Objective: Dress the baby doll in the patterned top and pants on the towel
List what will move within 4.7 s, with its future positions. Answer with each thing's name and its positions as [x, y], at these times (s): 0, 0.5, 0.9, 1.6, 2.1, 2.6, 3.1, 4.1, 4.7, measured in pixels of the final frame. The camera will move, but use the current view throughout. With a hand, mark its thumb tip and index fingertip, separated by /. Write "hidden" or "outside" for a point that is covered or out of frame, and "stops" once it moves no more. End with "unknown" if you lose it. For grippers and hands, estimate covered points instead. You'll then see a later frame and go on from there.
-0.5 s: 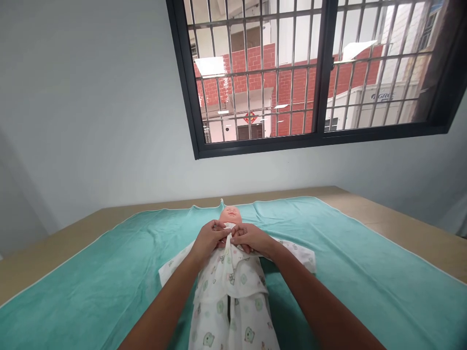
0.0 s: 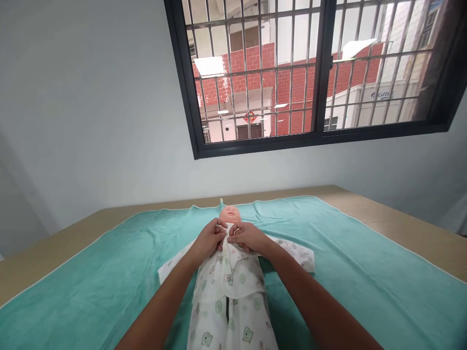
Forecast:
left hand: [229, 232]/[227, 229] [229, 232]/[225, 231] [229, 237]/[225, 231] [223, 226]/[224, 223] [228, 226]/[228, 230] [225, 220]/[223, 222] stops
right hand: [230, 240]/[233, 237] [231, 233]/[234, 239] [231, 233]/[234, 238] [236, 227]/[236, 234] [229, 228]/[235, 233] [229, 229]/[236, 231] [231, 217]/[233, 222] [231, 221]/[233, 226] [230, 223]/[231, 226]

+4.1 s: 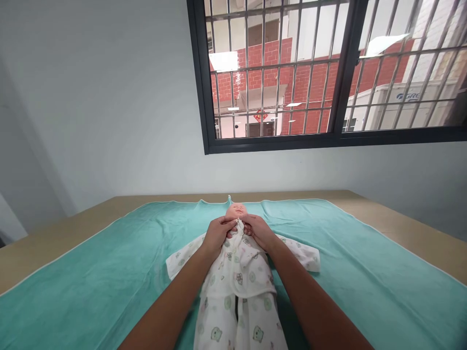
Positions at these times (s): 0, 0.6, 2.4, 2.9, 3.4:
left hand: [239, 221]/[239, 220] [237, 218]/[238, 222] [190, 244]/[187, 250] [175, 247]/[170, 245] [175, 247]/[172, 250]
right hand: [241, 218]/[243, 223] [239, 220]/[240, 223] [277, 243]/[273, 236] [309, 245]/[314, 248] [315, 246]/[309, 235]

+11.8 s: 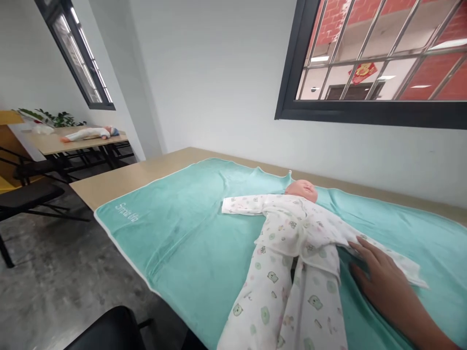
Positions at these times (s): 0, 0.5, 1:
right hand: [356, 266]/[350, 245] [356, 266]/[349, 244] [346, 337]/[335, 239]

